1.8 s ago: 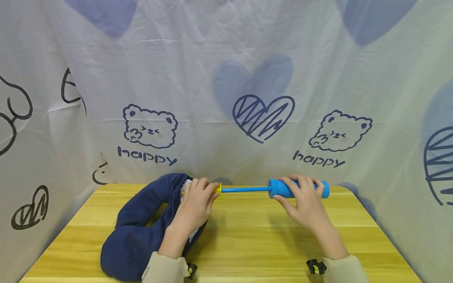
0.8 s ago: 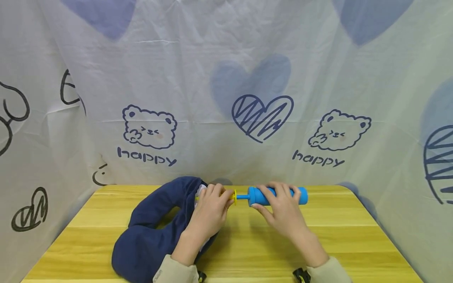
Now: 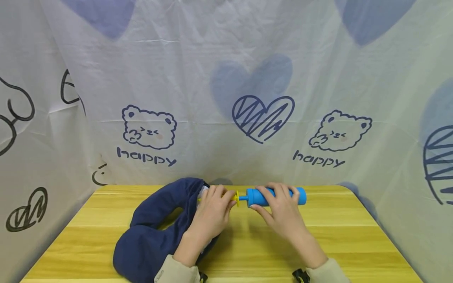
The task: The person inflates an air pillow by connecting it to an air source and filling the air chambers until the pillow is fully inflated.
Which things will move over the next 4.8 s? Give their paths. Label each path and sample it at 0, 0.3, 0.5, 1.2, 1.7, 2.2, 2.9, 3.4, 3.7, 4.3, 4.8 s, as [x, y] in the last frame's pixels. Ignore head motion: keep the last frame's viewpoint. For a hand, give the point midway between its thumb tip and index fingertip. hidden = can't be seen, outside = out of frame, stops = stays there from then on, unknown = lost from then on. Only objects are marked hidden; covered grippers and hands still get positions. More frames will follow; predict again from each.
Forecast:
navy U-shaped air pillow: [159, 237] [155, 236] [153, 236] [146, 235] [150, 233] [152, 232] [146, 233] [142, 231] [139, 230] [143, 230] [149, 233]
blue hand pump with yellow nozzle: [253, 197] [261, 195] [266, 193] [262, 190] [243, 190] [236, 192] [244, 190] [256, 187] [261, 186] [256, 188] [246, 190]
left hand: [234, 195] [229, 194] [226, 193] [218, 189] [222, 189] [224, 189] [218, 188] [212, 185] [207, 184] [214, 186] [221, 189]
right hand: [250, 194] [257, 192] [262, 190] [258, 186] [239, 187] [232, 189] [241, 187] [254, 184] [259, 183] [253, 185] [243, 188]

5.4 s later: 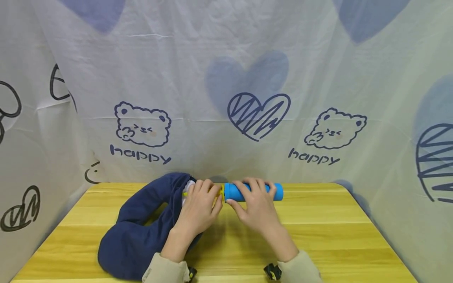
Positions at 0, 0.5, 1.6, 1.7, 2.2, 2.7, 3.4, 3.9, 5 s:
navy U-shaped air pillow: [145, 232] [145, 233] [135, 231] [138, 230] [144, 233] [148, 234] [140, 232] [135, 231] [141, 233]
blue hand pump with yellow nozzle: [231, 192] [232, 192] [253, 186] [251, 187] [240, 191] [234, 194] [248, 189] [258, 187] [244, 190]
left hand: [220, 189] [219, 190] [209, 186] [212, 186] [220, 190] [223, 193] [214, 187] [208, 186] [216, 188]
right hand: [228, 189] [230, 190] [251, 183] [249, 184] [237, 188] [232, 191] [245, 186] [256, 183] [241, 186]

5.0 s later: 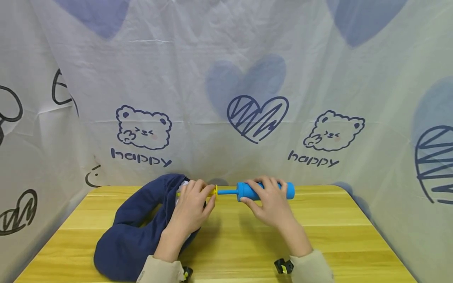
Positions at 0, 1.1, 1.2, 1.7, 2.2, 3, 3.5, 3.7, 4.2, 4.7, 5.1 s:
blue hand pump with yellow nozzle: [243, 191] [241, 191] [244, 190] [256, 189] [246, 190] [234, 194] [232, 195] [238, 192] [253, 189] [251, 189] [242, 191]
left hand: [215, 190] [213, 189] [211, 189] [206, 188] [211, 189] [220, 192] [221, 193] [218, 192] [209, 189] [209, 188] [214, 190]
right hand: [240, 187] [239, 189] [241, 188] [254, 186] [242, 187] [231, 191] [230, 192] [236, 191] [250, 186] [248, 186] [239, 188]

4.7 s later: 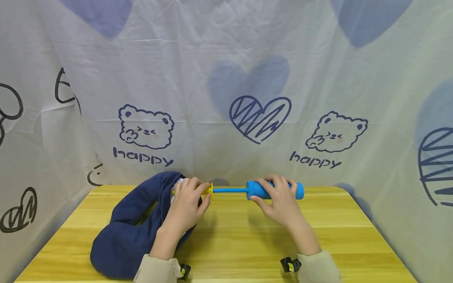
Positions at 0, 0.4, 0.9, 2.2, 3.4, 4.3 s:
navy U-shaped air pillow: [137, 231] [142, 231] [147, 232] [136, 231] [144, 231] [148, 233]
blue hand pump with yellow nozzle: [253, 189] [244, 191] [235, 194] [256, 188] [242, 190] [237, 192]
left hand: [210, 188] [216, 190] [221, 192] [209, 187] [218, 190] [221, 191]
right hand: [250, 187] [240, 188] [232, 191] [254, 185] [239, 188] [234, 190]

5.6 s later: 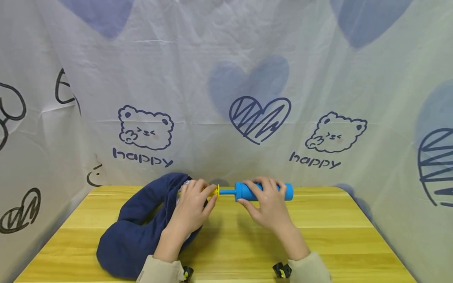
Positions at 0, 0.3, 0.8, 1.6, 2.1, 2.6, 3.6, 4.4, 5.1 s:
navy U-shaped air pillow: [143, 232] [145, 232] [149, 232] [142, 232] [134, 231] [139, 232] [150, 233] [135, 231] [136, 231]
blue hand pump with yellow nozzle: [241, 191] [237, 192] [233, 194] [244, 191] [258, 188] [246, 191] [234, 195] [254, 189] [251, 189]
left hand: [216, 190] [218, 191] [222, 192] [215, 189] [206, 188] [211, 189] [223, 193] [209, 188] [210, 188]
right hand: [238, 189] [234, 190] [229, 192] [242, 189] [255, 186] [242, 188] [231, 192] [252, 187] [248, 187]

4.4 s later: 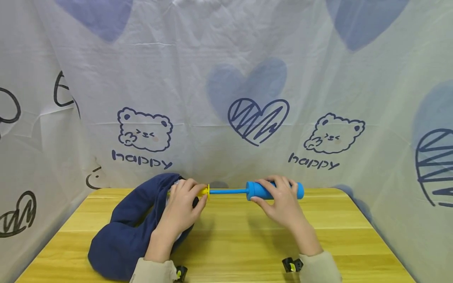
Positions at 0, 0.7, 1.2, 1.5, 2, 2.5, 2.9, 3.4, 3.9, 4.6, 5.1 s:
navy U-shaped air pillow: [134, 233] [135, 233] [142, 233] [147, 235] [147, 234] [139, 232] [134, 231] [139, 232] [145, 233] [147, 234] [140, 233]
blue hand pump with yellow nozzle: [253, 190] [250, 190] [240, 194] [235, 195] [235, 196] [249, 191] [258, 187] [248, 191] [238, 194] [235, 196] [248, 191]
left hand: [208, 190] [209, 190] [216, 192] [221, 194] [221, 194] [211, 191] [205, 188] [211, 189] [218, 193] [220, 193] [212, 190]
right hand: [250, 188] [247, 189] [237, 191] [232, 194] [233, 194] [246, 189] [256, 186] [245, 189] [235, 192] [233, 193] [245, 189]

